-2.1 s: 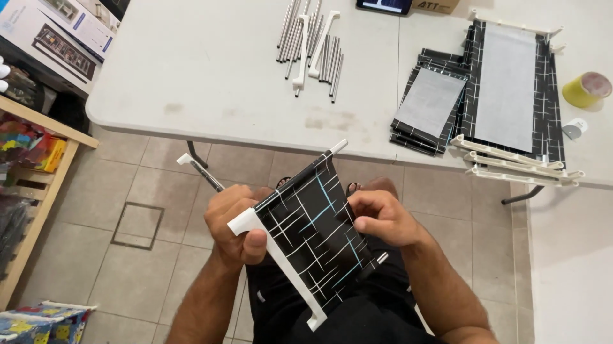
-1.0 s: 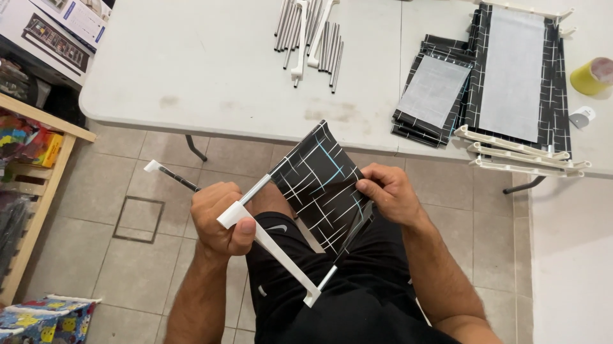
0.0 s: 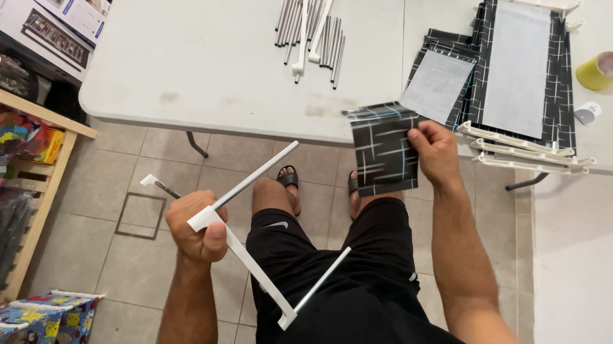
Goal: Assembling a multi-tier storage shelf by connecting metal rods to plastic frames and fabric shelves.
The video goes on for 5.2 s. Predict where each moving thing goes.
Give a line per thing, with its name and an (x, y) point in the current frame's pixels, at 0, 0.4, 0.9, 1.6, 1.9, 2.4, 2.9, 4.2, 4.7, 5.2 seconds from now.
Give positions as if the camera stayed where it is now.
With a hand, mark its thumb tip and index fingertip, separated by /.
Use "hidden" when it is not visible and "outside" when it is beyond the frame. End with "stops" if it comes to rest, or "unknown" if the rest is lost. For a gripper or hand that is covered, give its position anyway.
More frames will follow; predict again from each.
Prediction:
fabric shelf tier with white plastic end frames: (235, 247) (239, 256) (256, 258) (249, 248) (243, 230) (237, 235) (218, 257) (238, 215) (240, 249) (224, 250)
small black patterned fabric sleeve: (383, 150) (453, 67) (432, 82) (431, 94) stops
short metal rod: (256, 175) (257, 182) (288, 180) (306, 179) (325, 210) (323, 206) (355, 143) (332, 51) stops
short metal rod: (322, 280) (322, 286) (333, 292) (332, 299) (318, 305) (319, 308) (303, 293) (331, 242) (327, 223) (319, 229)
left hand: (222, 226)/(223, 231) (222, 225)/(219, 236) (253, 226)/(244, 230) (278, 215)/(264, 220) (305, 237)/(289, 227) (300, 240)/(293, 227) (211, 244)/(214, 238) (198, 159)/(191, 147) (311, 257)/(300, 238) (302, 251)/(291, 239)
right hand: (408, 131)/(405, 132) (471, 77)/(486, 55) (450, 94)/(478, 75) (377, 136)/(374, 112) (315, 213)/(315, 220) (306, 226)/(317, 211) (349, 136)/(344, 123) (330, 248)/(341, 234) (327, 224)/(339, 228) (312, 232)/(336, 231)

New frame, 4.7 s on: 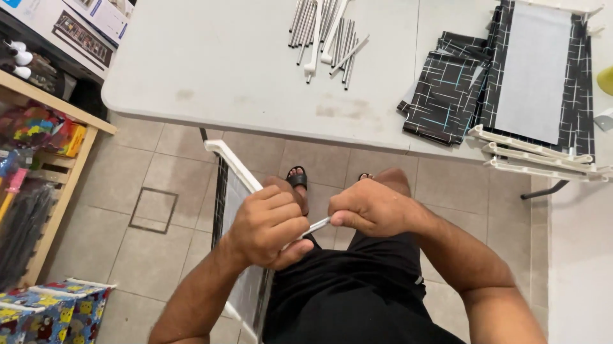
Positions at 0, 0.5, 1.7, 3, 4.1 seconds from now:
fabric shelf tier with white plastic end frames: (244, 239) (229, 239) (228, 201) (216, 235) (212, 236)
short metal rod: (330, 219) (322, 224) (325, 222) (299, 205) (292, 206)
left hand: (312, 249)/(304, 231) (304, 243)/(294, 232) (304, 239)/(282, 236) (271, 223)/(261, 223) (261, 218)/(249, 224)
right hand: (330, 219)/(343, 224) (316, 227)/(340, 227) (314, 233)/(335, 225) (295, 217)/(298, 198) (291, 213)/(298, 202)

